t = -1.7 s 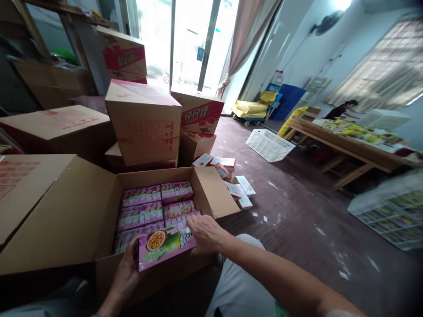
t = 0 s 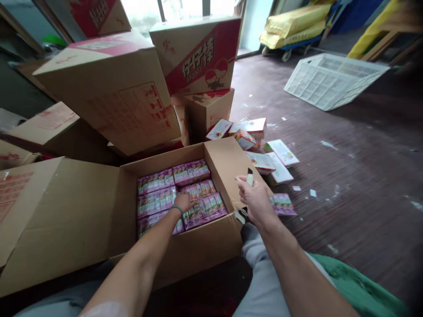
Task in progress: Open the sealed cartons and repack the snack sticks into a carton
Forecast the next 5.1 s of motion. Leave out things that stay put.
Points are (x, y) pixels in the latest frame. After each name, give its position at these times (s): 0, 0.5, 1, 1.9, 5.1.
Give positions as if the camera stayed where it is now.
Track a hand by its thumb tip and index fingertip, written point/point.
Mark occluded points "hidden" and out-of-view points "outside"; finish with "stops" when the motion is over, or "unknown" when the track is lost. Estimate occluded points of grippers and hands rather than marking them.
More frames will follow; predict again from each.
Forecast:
purple passion-fruit snack box: (204, 211) (204, 203) (204, 193) (198, 228) (273, 191)
purple passion-fruit snack box: (157, 225) (157, 225) (157, 225) (157, 225) (170, 218)
pale green utility knife: (250, 179) (245, 162) hidden hidden (217, 182)
right hand: (236, 171)/(235, 173) (232, 162)/(230, 166) unknown

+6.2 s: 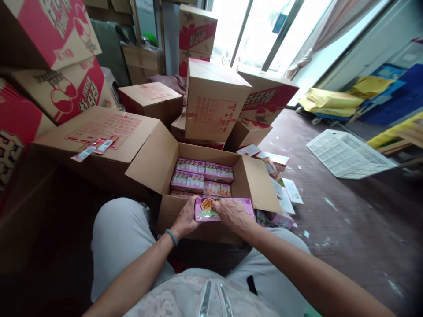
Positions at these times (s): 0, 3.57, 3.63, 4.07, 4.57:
purple passion-fruit snack box: (225, 210) (287, 204) stops
purple passion-fruit snack box: (188, 181) hidden (222, 186) (223, 204) (228, 206)
right hand: (222, 208)/(220, 209) (260, 171)/(255, 174) (261, 171)/(255, 176) (228, 206)/(224, 208) (225, 204)/(222, 206)

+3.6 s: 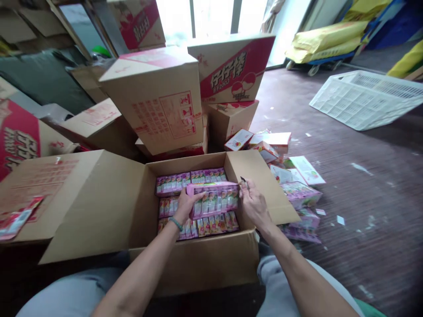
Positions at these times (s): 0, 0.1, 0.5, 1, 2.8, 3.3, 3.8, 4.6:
purple passion-fruit snack box: hidden (211, 201) (213, 232) (221, 231) (298, 176) stops
purple passion-fruit snack box: (173, 183) (173, 183) (173, 183) (173, 183) (173, 183) (173, 183) (174, 183) (173, 196)
pale green utility knife: (245, 183) (244, 185) hidden hidden hidden (249, 186) (242, 179) (228, 182)
right hand: (242, 184)/(239, 187) (242, 187)/(238, 192) (197, 271)/(196, 272) (193, 268)/(194, 265) (287, 192)/(290, 196) (235, 186)/(236, 189) (231, 178)/(232, 183) (218, 179)/(221, 185)

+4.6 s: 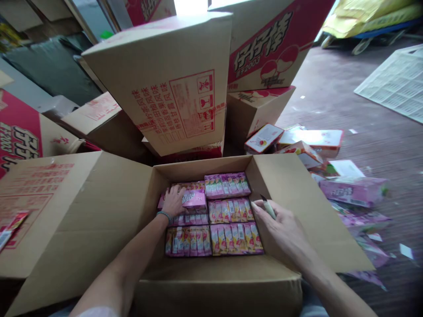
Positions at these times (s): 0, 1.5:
purple passion-fruit snack box: (184, 202) (205, 299)
left hand: (185, 209)/(185, 191) outside
right hand: (254, 204)/(253, 208) outside

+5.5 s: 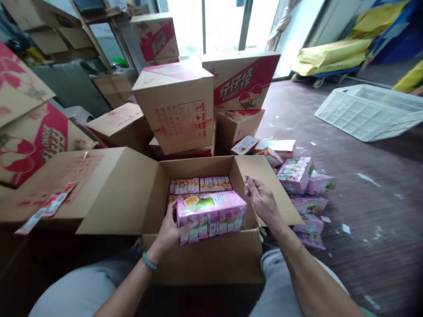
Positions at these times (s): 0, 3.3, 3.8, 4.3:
purple passion-fruit snack box: (211, 216) (301, 159) stops

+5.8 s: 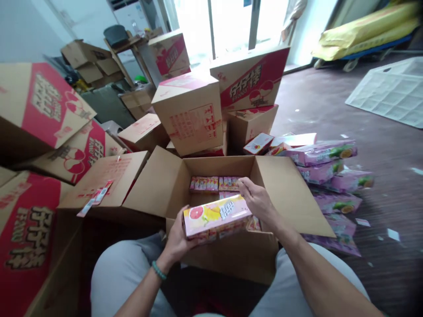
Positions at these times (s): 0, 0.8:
pink and yellow grapefruit snack box: (217, 217) (208, 230)
left hand: (201, 235)/(185, 204) (192, 245)/(184, 225)
right hand: (239, 183)/(236, 188) (197, 235)/(198, 234)

